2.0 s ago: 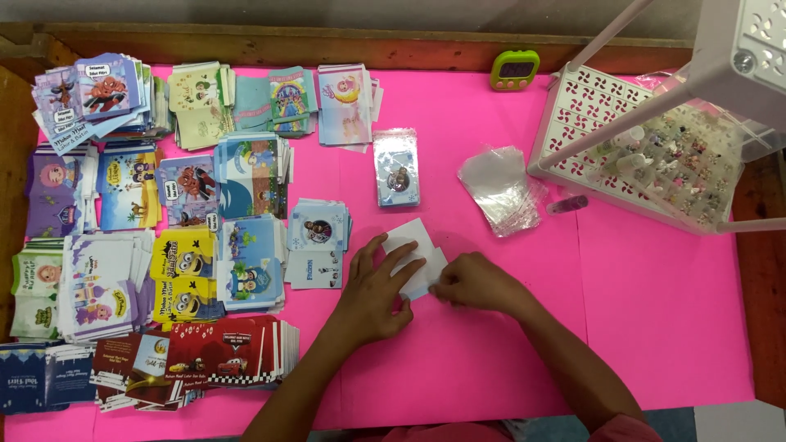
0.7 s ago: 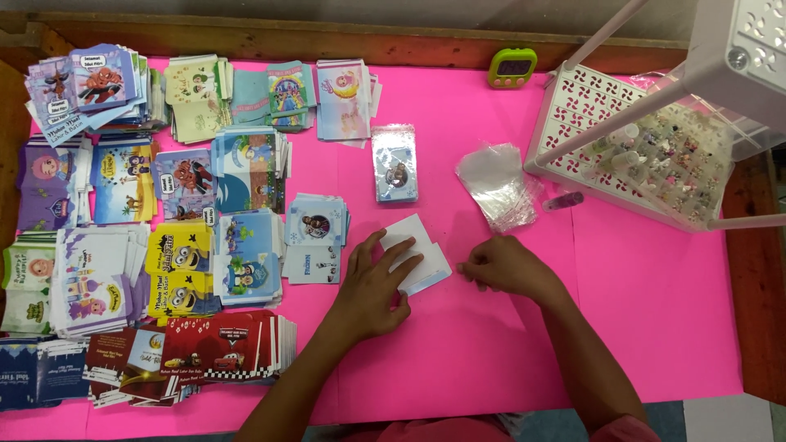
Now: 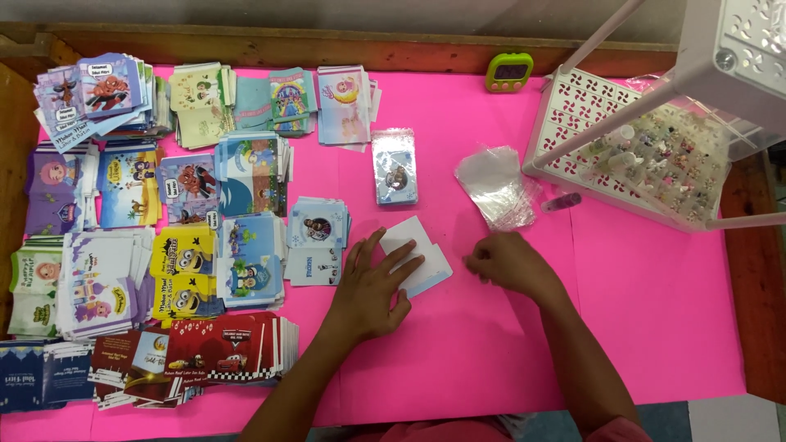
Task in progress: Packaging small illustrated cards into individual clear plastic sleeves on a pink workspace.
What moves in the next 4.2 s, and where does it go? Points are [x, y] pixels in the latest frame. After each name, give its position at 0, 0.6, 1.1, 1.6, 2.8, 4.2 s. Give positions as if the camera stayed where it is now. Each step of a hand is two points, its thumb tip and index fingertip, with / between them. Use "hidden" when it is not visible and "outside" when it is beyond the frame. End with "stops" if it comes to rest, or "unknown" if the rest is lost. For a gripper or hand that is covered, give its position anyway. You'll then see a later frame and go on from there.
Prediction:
light blue Frozen folding card: [415, 255] [421, 264] [421, 266] [420, 269] [413, 268] [426, 278]
left hand: [400, 297]/[419, 262] [404, 276]/[418, 258] [419, 265]/[425, 244] [425, 270]/[423, 247] [433, 279]/[419, 251] [417, 262]/[413, 253]
right hand: [470, 267]/[477, 274] [444, 259]/[439, 233] [440, 260]/[436, 241] [442, 262]/[439, 248] [444, 253]/[454, 269] [433, 257]/[435, 248]

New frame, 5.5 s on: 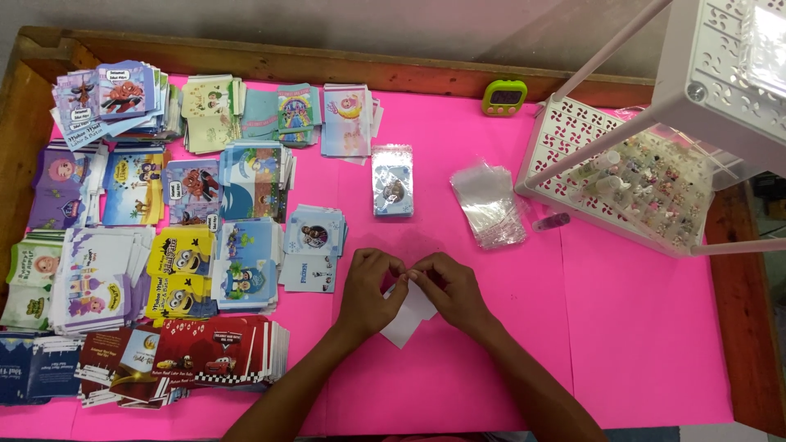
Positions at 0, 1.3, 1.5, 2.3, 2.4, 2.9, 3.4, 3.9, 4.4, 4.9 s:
light blue Frozen folding card: [409, 308] [420, 295] [411, 304] [399, 300] [397, 293] [410, 271] [406, 237] [409, 238] [412, 240] [409, 246]
left hand: [404, 275]/[404, 275] [400, 284]/[400, 277] [406, 276]/[409, 277] [388, 263]/[390, 265] [381, 259]/[383, 262] [384, 258]/[386, 248] [386, 259]/[375, 256] [412, 264]/[404, 254] [411, 269]/[401, 255] [409, 271]/[398, 257]
right hand: [413, 273]/[411, 274] [437, 255]/[435, 263] [419, 268]/[417, 272] [429, 283]/[429, 285] [436, 279]/[437, 281] [435, 256]/[434, 255] [435, 259]/[446, 248] [413, 269]/[416, 273] [431, 264]/[433, 267] [437, 260]/[429, 246]

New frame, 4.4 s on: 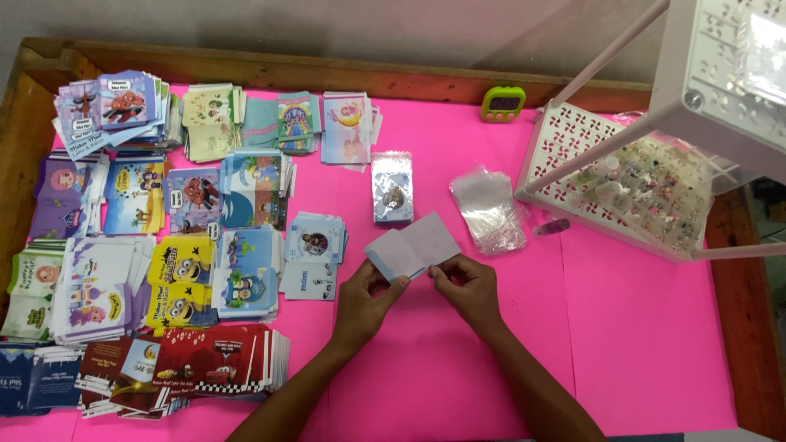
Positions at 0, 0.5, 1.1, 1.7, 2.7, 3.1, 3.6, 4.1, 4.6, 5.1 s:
light blue Frozen folding card: [411, 248] [409, 253] [409, 258] [409, 284] [390, 265] [412, 286] [411, 309] [410, 311] [391, 280] [417, 266]
left hand: [411, 277]/[401, 263] [409, 280]/[398, 265] [388, 269]/[402, 268] [411, 284]/[403, 268] [384, 272]/[383, 274] [411, 292]/[407, 276] [410, 285]/[411, 287] [401, 279]/[401, 285] [362, 257]/[370, 262] [399, 275]/[402, 271]
right hand: [431, 272]/[433, 274] [437, 267]/[429, 253] [428, 265]/[426, 264] [422, 275]/[418, 275] [423, 276]/[414, 287] [427, 275]/[419, 284] [416, 291]/[413, 299] [420, 293]/[420, 303] [417, 284]/[421, 269] [431, 265]/[434, 257]

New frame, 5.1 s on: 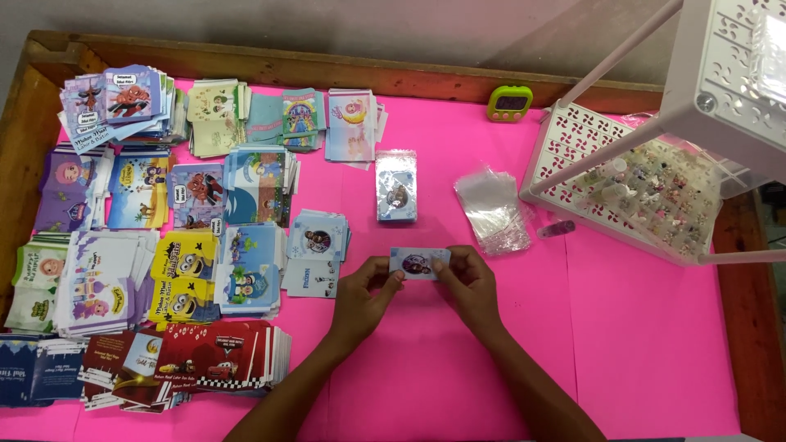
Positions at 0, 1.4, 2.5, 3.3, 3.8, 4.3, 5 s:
light blue Frozen folding card: [419, 264] [420, 288] [397, 305] [412, 309] [390, 282] [419, 283] [424, 276]
left hand: [401, 273]/[403, 269] [405, 287]/[404, 282] [394, 269]/[397, 279] [410, 282]/[408, 286] [363, 257]/[371, 268] [407, 279]/[392, 251] [426, 295]/[423, 269]
right hand: [433, 264]/[436, 256] [449, 260]/[443, 249] [420, 288]/[415, 298] [417, 284]/[412, 292] [416, 285]/[419, 277] [460, 244]/[467, 239] [471, 234]/[495, 215]

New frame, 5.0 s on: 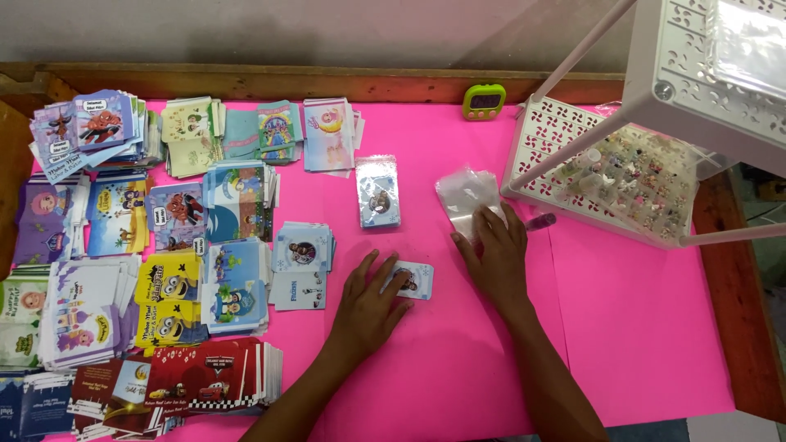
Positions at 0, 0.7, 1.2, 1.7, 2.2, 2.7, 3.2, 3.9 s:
light blue Frozen folding card: [409, 280] [394, 283] [400, 283] [414, 273] [403, 279] [395, 288] [381, 270] [374, 276]
clear plastic sleeve: [474, 209] [389, 274] [366, 265] [364, 265] [366, 264] [374, 267] stops
left hand: [412, 299]/[407, 273] [371, 273]/[380, 254] [361, 267]/[365, 249] [361, 267]/[367, 249] [362, 266]/[369, 249] [377, 275]/[382, 257] [362, 266]/[363, 248] [376, 270]/[373, 260]
right hand: [453, 234]/[475, 214] [397, 302]/[384, 279] [401, 289]/[404, 262] [425, 271]/[432, 263] [415, 278]/[423, 265] [402, 283]/[404, 273] [407, 282]/[410, 260] [403, 285]/[413, 263]

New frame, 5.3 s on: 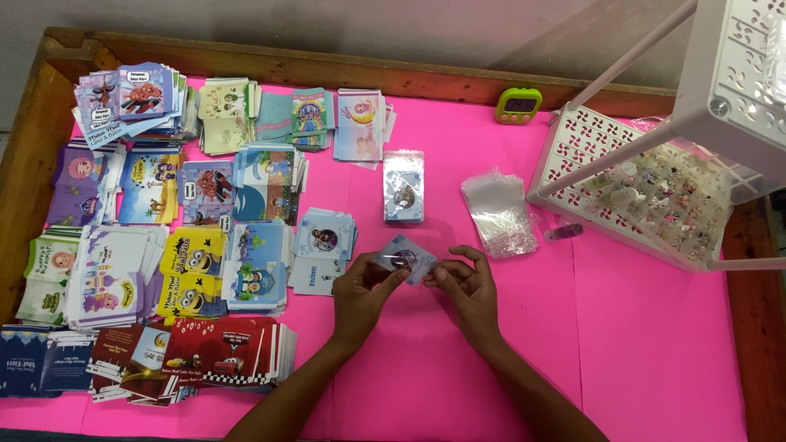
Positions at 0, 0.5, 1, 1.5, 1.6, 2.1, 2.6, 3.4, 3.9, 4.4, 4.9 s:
light blue Frozen folding card: [405, 259] [409, 256] [409, 257] [412, 261] [412, 263] [402, 254] [426, 272] [418, 256] [418, 258] [424, 260] [429, 280]
clear plastic sleeve: [405, 259] [412, 257] [414, 258] [417, 262] [417, 264] [409, 250] [431, 265] [418, 249] [416, 249] [426, 252] [433, 274]
left hand: [408, 274]/[395, 260] [407, 271]/[398, 257] [394, 262]/[390, 253] [402, 270]/[395, 259] [402, 271]/[395, 258] [397, 270]/[391, 262] [407, 273]/[410, 270] [414, 276]/[408, 277] [412, 278]/[411, 279] [409, 276]/[408, 281] [410, 284]/[413, 284]
right hand: [439, 274]/[452, 251] [431, 277]/[457, 249] [437, 272]/[465, 244] [438, 271]/[469, 243] [439, 271]/[470, 242] [448, 264]/[470, 241] [438, 270]/[444, 270] [429, 277]/[430, 272] [436, 277]/[441, 258] [447, 267]/[456, 241] [446, 265]/[451, 251]

